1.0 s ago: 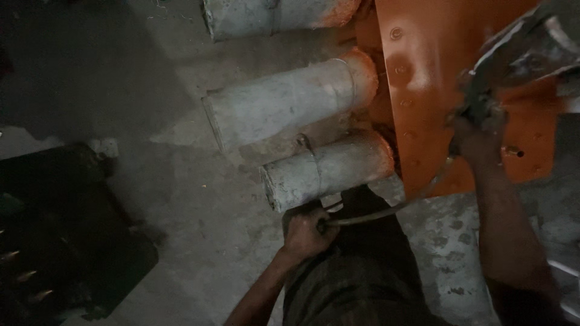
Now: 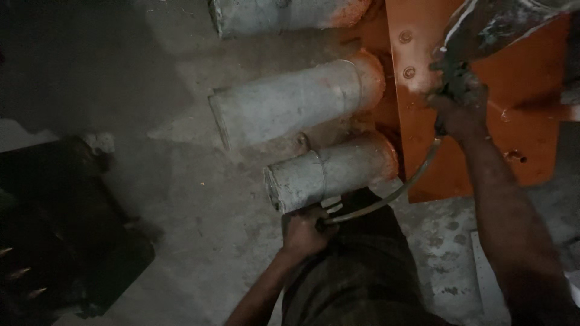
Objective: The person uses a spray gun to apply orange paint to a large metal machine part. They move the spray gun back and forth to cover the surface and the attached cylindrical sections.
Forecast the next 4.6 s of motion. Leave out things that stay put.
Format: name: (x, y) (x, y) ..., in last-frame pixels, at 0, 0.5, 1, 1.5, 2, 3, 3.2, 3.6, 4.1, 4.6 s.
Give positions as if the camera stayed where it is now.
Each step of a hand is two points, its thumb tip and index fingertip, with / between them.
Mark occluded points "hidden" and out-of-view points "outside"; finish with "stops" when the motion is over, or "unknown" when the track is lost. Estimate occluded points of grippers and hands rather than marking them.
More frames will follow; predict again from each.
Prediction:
paint spray gun with metal cup: (460, 65) (456, 32) (438, 13) outside outside (470, 7) (469, 5) outside (496, 12) (503, 8)
translucent air hose: (393, 196) (393, 170) (392, 154) (380, 137) (404, 133) (411, 140) (412, 132) (436, 125) (433, 128) (439, 126)
left hand: (335, 227)/(326, 215) (335, 224)/(326, 213) (337, 217)/(327, 203) (340, 209)/(328, 196) (358, 212)/(346, 195) (345, 213)/(340, 220) (348, 209)/(341, 214) (363, 208)/(356, 213) (365, 207)/(356, 210) (369, 206)/(362, 209)
right hand: (432, 91)/(440, 66) (430, 59)/(438, 44) (410, 44)/(416, 40) (416, 21)/outside (500, 0)/outside outside/(463, 2) outside outside outside outside

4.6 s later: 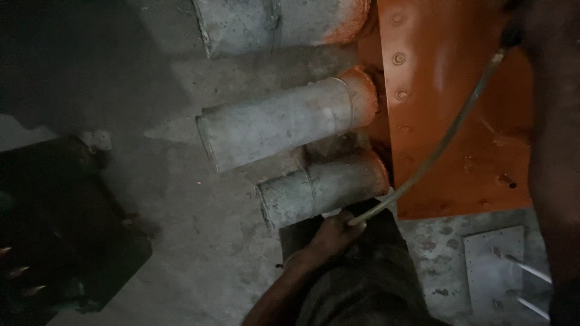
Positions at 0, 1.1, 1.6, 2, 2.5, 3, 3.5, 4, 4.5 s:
paint spray gun with metal cup: (513, 29) (553, 26) (544, 41) (553, 48) (548, 53) (550, 49) (557, 30) (556, 35) (468, 33)
translucent air hose: (440, 149) (461, 147) (455, 156) (459, 165) (455, 167) (451, 172) (442, 178) (431, 183) (375, 177)
left hand: (364, 227)/(358, 227) (373, 226)/(366, 227) (366, 229)/(358, 230) (368, 232)/(361, 230) (365, 233)/(355, 233) (359, 233)/(352, 234) (349, 237)/(348, 232) (338, 236)/(338, 227) (313, 228)/(311, 227)
right hand: (517, 14)/(509, 17) (524, 22)/(517, 23) (524, 26)/(519, 25) (531, 34)/(525, 31) (526, 39)/(521, 35) (526, 40)/(522, 35) (527, 49)/(524, 42) (521, 56)/(521, 46) (459, 55)/(463, 42)

